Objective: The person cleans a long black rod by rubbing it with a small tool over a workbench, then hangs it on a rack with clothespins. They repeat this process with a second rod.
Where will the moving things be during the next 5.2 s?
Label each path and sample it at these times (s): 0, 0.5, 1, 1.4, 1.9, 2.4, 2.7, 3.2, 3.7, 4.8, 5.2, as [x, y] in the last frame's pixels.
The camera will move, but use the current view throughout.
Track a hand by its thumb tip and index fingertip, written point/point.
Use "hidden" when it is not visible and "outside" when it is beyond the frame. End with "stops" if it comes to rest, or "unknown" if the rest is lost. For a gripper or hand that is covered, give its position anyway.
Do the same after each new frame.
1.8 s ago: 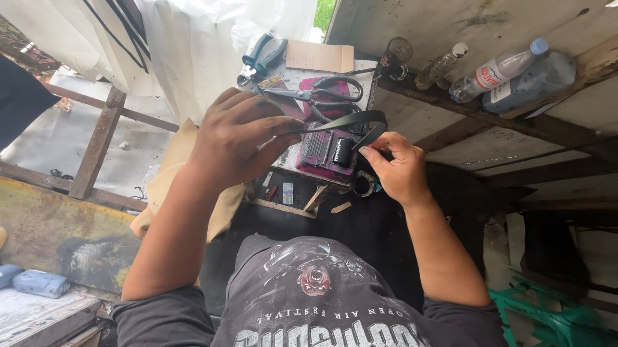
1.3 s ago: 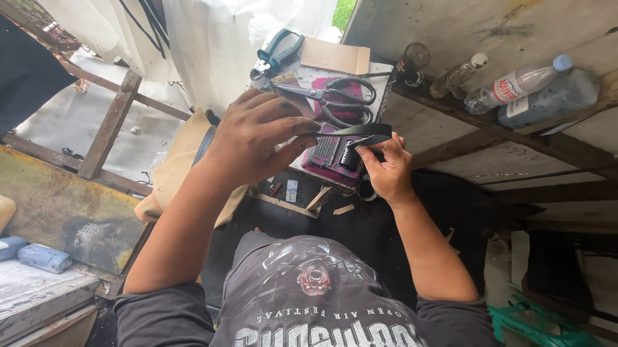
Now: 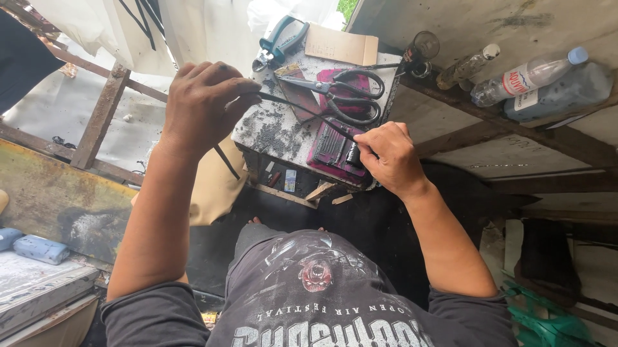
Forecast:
long black leather strip: [301, 108] [311, 123] [337, 137] [363, 146] [395, 158] [406, 166] [386, 163] [339, 140] [319, 129] [388, 158] [401, 175]
left hand: [261, 92]/[253, 92] [265, 96]/[262, 100] [291, 115]/[289, 120] [314, 127]/[315, 128] [343, 142]/[347, 144] [372, 153]/[374, 152] [375, 159]/[378, 155] [296, 128]/[296, 120] [280, 117]/[277, 114] [344, 142]/[350, 144] [370, 157]/[370, 154]
right hand: [363, 139]/[358, 142] [369, 148]/[362, 149] [396, 159]/[389, 160] [420, 168]/[413, 168] [451, 183]/[443, 182] [457, 181]/[451, 179] [409, 172]/[404, 168] [394, 158]/[388, 154] [377, 149]/[362, 146] [443, 181]/[429, 178] [447, 191]/[439, 185]

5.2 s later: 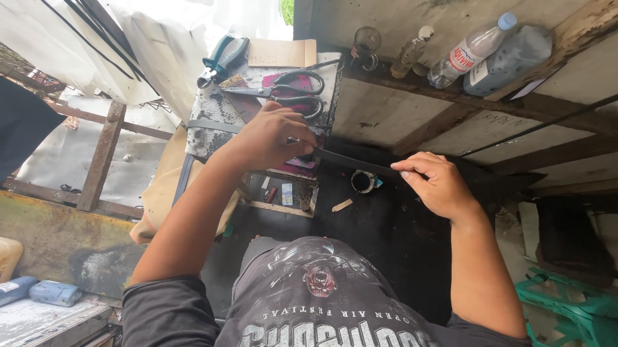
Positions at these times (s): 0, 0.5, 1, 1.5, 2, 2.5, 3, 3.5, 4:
long black leather strip: [352, 162] [333, 159] [277, 139] [271, 137] [310, 145] [347, 155] [356, 165] [323, 153] [276, 133]
left hand: [315, 148]/[314, 145] [312, 149]/[317, 146] [231, 134]/[231, 126] [227, 127]/[226, 126] [260, 134]/[260, 137] [296, 142]/[298, 147] [316, 148]/[317, 144] [286, 143]/[292, 136] [227, 125]/[228, 120]
right hand: [404, 172]/[395, 167] [357, 162]/[348, 155] [340, 151]/[330, 147] [334, 150]/[319, 147] [372, 160]/[357, 156] [409, 173]/[394, 168] [410, 175]/[398, 170] [363, 161]/[351, 154] [342, 148]/[329, 143]

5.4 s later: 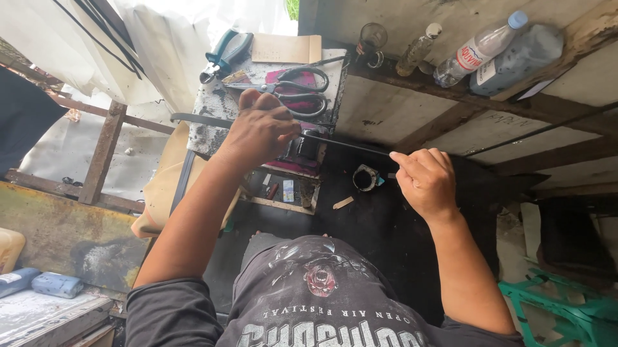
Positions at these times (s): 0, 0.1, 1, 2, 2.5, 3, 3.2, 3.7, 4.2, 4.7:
long black leather strip: [346, 145] [351, 146] [355, 154] [275, 127] [302, 135] [342, 144] [351, 148] [363, 160] [357, 154] [306, 138]
left hand: [292, 133]/[296, 137] [301, 135]/[301, 138] [335, 145]/[339, 138] [226, 116]/[227, 115] [252, 124]/[251, 125] [291, 133]/[293, 137] [298, 136]/[300, 139] [315, 139]/[317, 136] [335, 144]/[339, 138] [249, 123]/[252, 118]
right hand: [408, 164]/[394, 158] [413, 166]/[399, 161] [382, 154]/[369, 147] [338, 145]/[325, 141] [364, 150]/[349, 146] [404, 163]/[391, 159] [411, 166]/[398, 163] [415, 169]/[406, 164] [387, 157]/[376, 151] [357, 150]/[349, 147]

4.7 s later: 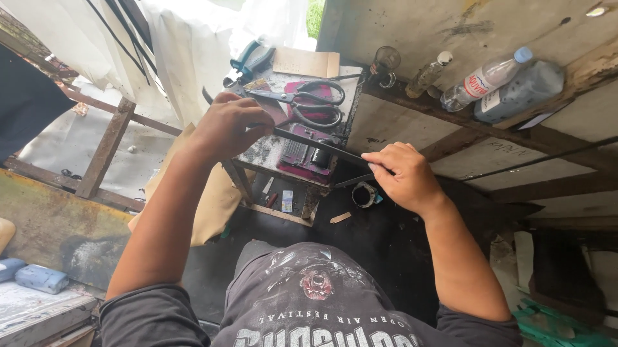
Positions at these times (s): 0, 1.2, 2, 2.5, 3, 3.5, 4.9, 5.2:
long black leather strip: [323, 147] [347, 153] [378, 169] [371, 161] [317, 140] [299, 137] [361, 161] [365, 161]
left hand: [270, 129]/[273, 124] [300, 138]/[304, 141] [333, 145]/[338, 145] [349, 147]/[353, 144] [255, 124]/[262, 121] [246, 124]/[246, 123] [303, 142]/[302, 143] [302, 142]/[302, 144]
right hand: [372, 163]/[365, 159] [402, 173]/[390, 169] [421, 184]/[412, 179] [391, 167]/[382, 157] [374, 159]/[364, 151] [359, 157]/[344, 151] [421, 185]/[409, 179] [428, 188]/[416, 181]

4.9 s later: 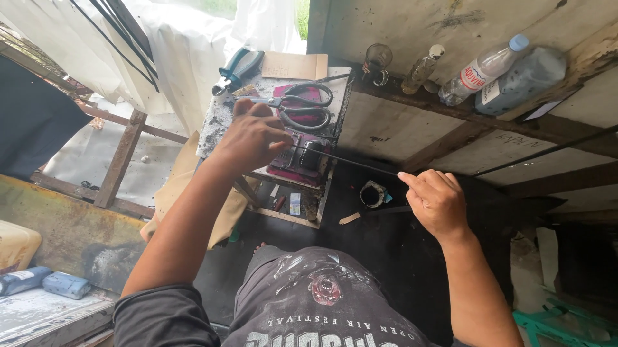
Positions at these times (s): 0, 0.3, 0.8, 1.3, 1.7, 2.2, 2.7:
long black leather strip: [351, 162] [356, 162] [366, 167] [380, 174] [405, 181] [451, 178] [451, 200]
left hand: [292, 146]/[292, 147] [292, 146]/[292, 148] [294, 148]/[296, 148] [306, 151]/[309, 151] [325, 155]/[325, 156] [354, 162]/[354, 163] [357, 162]/[361, 162]
right hand: [416, 184]/[402, 178] [424, 187]/[411, 180] [436, 194]/[424, 187] [454, 202]/[441, 192] [477, 211]/[464, 202] [515, 230]/[503, 219] [526, 240]/[517, 231]

